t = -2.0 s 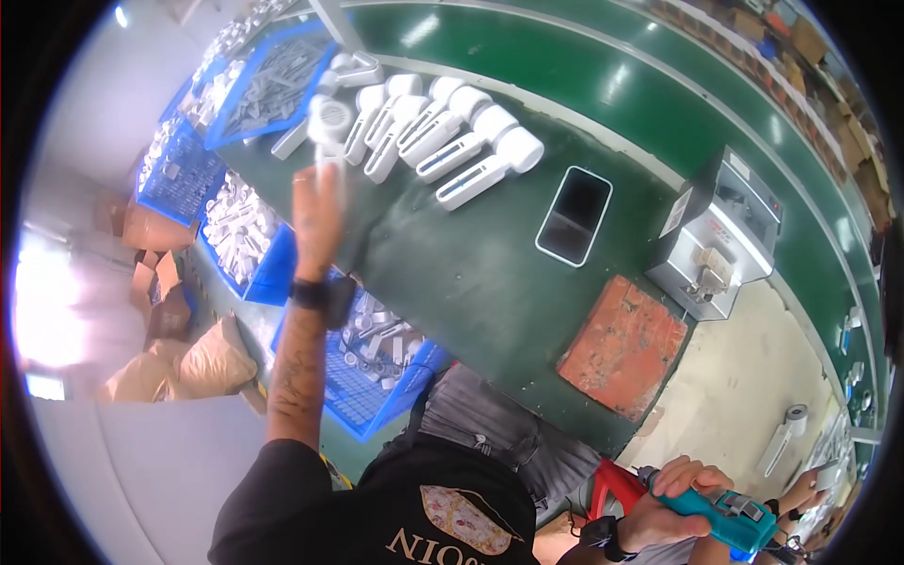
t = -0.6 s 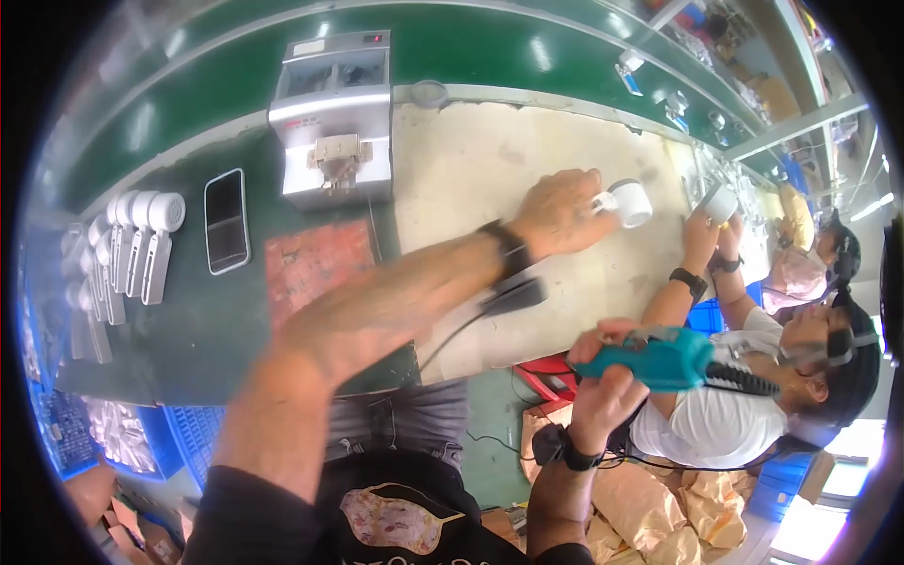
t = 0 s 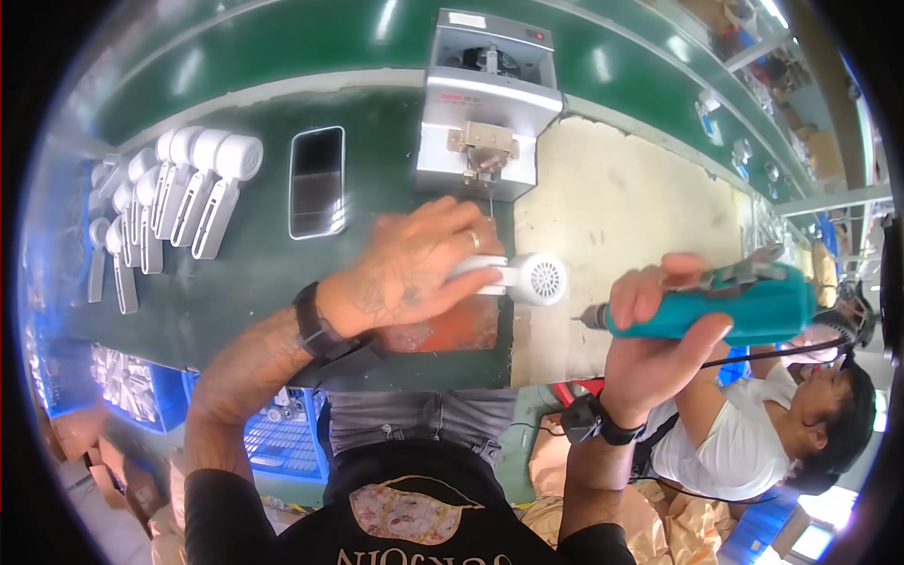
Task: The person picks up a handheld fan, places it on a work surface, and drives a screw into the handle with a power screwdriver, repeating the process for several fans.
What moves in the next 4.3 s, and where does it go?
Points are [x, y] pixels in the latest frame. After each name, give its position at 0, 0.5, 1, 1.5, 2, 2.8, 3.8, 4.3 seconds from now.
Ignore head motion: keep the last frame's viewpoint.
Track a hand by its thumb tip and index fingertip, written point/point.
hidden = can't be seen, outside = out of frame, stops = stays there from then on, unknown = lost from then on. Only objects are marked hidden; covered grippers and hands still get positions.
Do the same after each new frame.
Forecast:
teal power screwdriver: [709, 307] [578, 85] [631, 202] [601, 210] [625, 126] [628, 257] [686, 402] [657, 395]
white handheld fan: [508, 277] [482, 272] [493, 273] [495, 275] [495, 271] [493, 269] [490, 337] [97, 296]
left hand: [487, 285]/[487, 256] [484, 297]/[487, 242] [482, 295]/[486, 244] [479, 296]/[483, 238] [481, 288]/[486, 243] [474, 281]/[487, 234] [455, 343]/[462, 312] [110, 308]/[102, 303]
right hand: [728, 328]/[664, 249] [531, 70]/[512, 80] [613, 207]/[558, 163] [563, 216]/[538, 201] [585, 99]/[544, 100] [610, 275]/[560, 209] [709, 430]/[649, 356] [661, 431]/[617, 359]

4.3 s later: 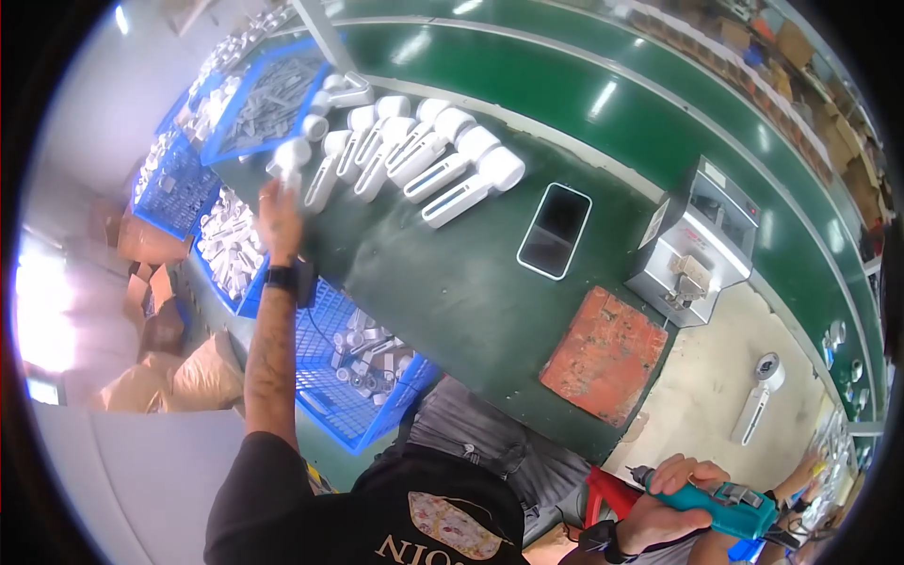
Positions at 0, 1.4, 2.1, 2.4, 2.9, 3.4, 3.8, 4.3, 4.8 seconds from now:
teal power screwdriver: [713, 504] [724, 493] [749, 401] [750, 395] [750, 396] [792, 351] [772, 269] [766, 356] [756, 352]
white handheld fan: [288, 169] [320, 174] stops
white handheld fan: [760, 395] [701, 394] [645, 376] [643, 377] [646, 381] [660, 370] [645, 355] [654, 358] [652, 357]
left hand: [286, 187]/[280, 178] [660, 386]/[674, 373] [621, 394]/[642, 369] [617, 394]/[638, 364] [621, 392]/[633, 367] [633, 383]/[653, 358] [631, 380]/[651, 349] [628, 377]/[661, 338] [626, 379]/[659, 340]
right hand: [706, 529]/[698, 470] [705, 506]/[698, 452] [745, 419]/[725, 351] [748, 406]/[722, 343] [746, 409]/[720, 341] [798, 342]/[763, 292] [748, 247]/[730, 241] [755, 348]/[733, 313] [742, 347]/[721, 323]

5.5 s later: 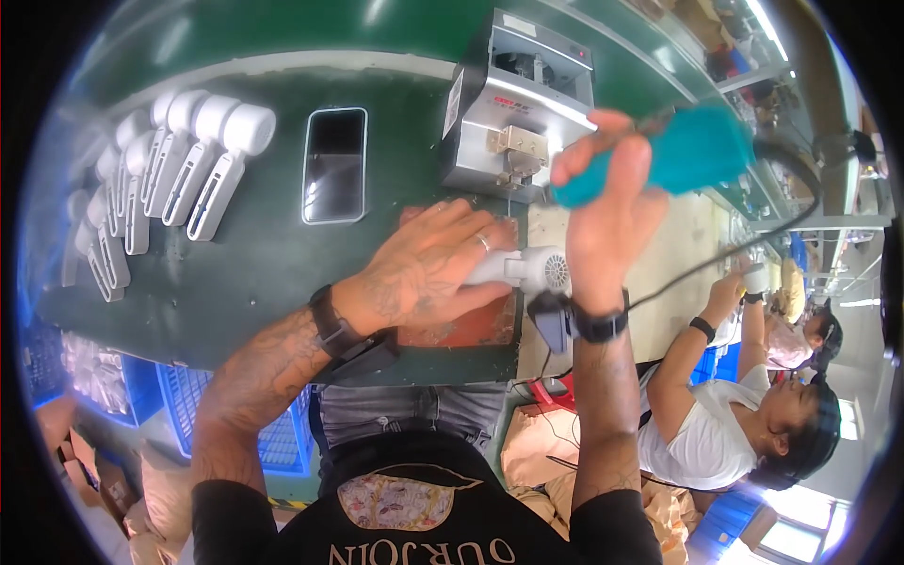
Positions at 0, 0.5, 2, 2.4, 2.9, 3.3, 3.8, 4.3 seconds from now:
teal power screwdriver: [660, 158] [662, 178] [657, 404] [650, 392] [651, 396] [653, 410] [630, 400] [640, 420]
white handheld fan: [514, 268] [511, 268] [179, 249] [88, 287] stops
left hand: [495, 290]/[508, 235] [490, 280]/[504, 232] [192, 290]/[192, 275] [102, 306]/[89, 305] [397, 212]/[404, 168] [533, 260]/[551, 233] [545, 269]/[549, 245] [552, 255]/[553, 246]
right hand: [632, 138]/[584, 133] [620, 158]/[574, 148] [662, 437]/[623, 374] [647, 422]/[608, 354] [631, 430]/[603, 361] [632, 437]/[606, 375] [598, 430]/[583, 368] [597, 442]/[597, 386]

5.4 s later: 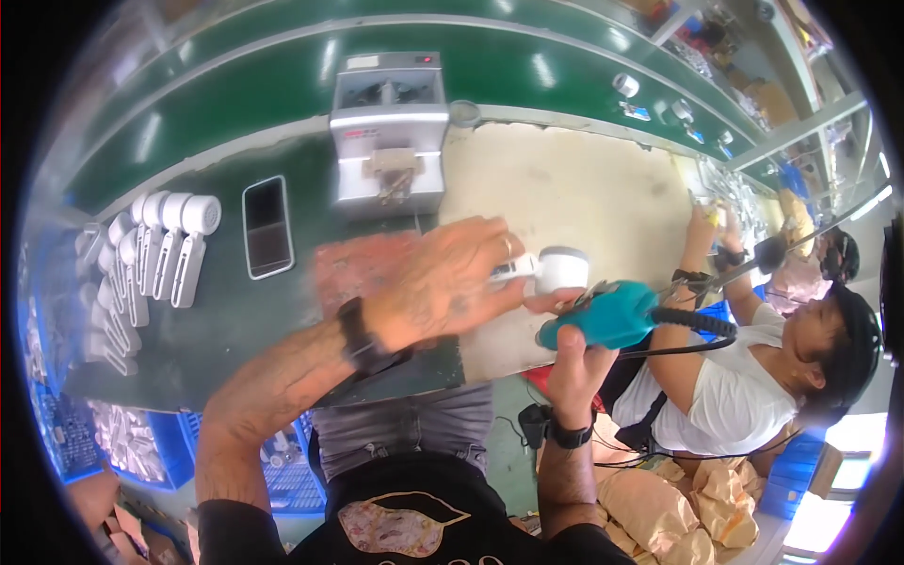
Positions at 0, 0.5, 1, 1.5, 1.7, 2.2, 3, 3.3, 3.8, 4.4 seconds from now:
teal power screwdriver: [603, 318] [570, 220] [435, 82] [434, 107] [488, 165] [475, 177] [435, 93] [452, 72] [456, 119] [468, 218]
white handheld fan: [534, 268] [345, 270] [330, 269] [338, 262] [347, 264] [349, 262] [328, 273] [334, 268] [334, 263] [341, 258]
left hand: [515, 273]/[511, 252] [409, 296]/[407, 250] [410, 299]/[408, 247] [409, 296]/[409, 250] [411, 295]/[411, 249] [411, 297]/[409, 254] [409, 297]/[404, 245] [409, 294]/[406, 242] [405, 287]/[404, 244] [399, 286]/[404, 244]
right hand: [570, 330]/[563, 294] [578, 221]/[505, 175] [395, 79]/[391, 99] [393, 115]/[393, 132] [443, 162]/[437, 160] [430, 186]/[429, 194] [390, 92]/[388, 109] [399, 67]/[396, 88] [419, 119]/[407, 138] [432, 235]/[431, 223]

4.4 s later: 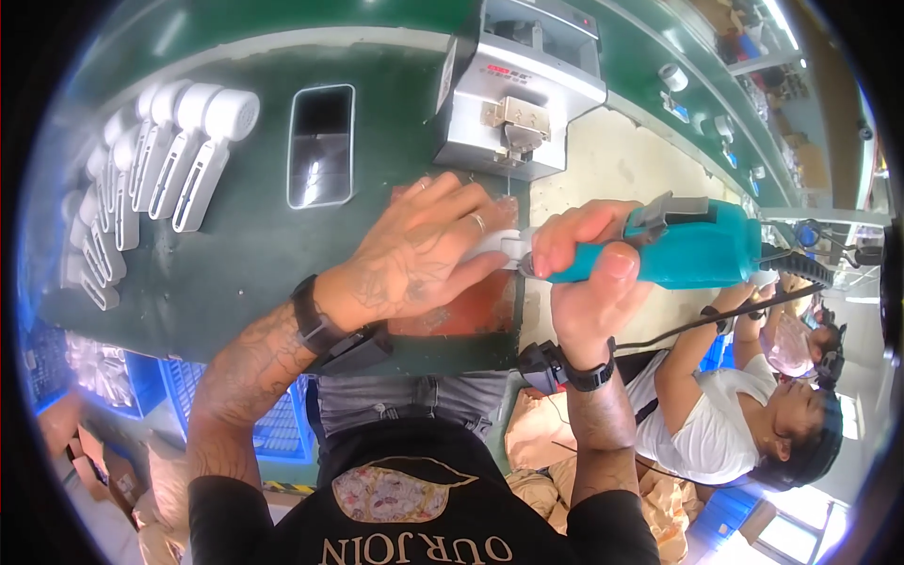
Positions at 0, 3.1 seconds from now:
teal power screwdriver: [653, 247] [702, 221]
white handheld fan: [508, 247] [97, 282]
left hand: [489, 261]/[505, 214] [109, 291]/[91, 289]
right hand: [633, 262]/[582, 220] [703, 214]/[675, 177]

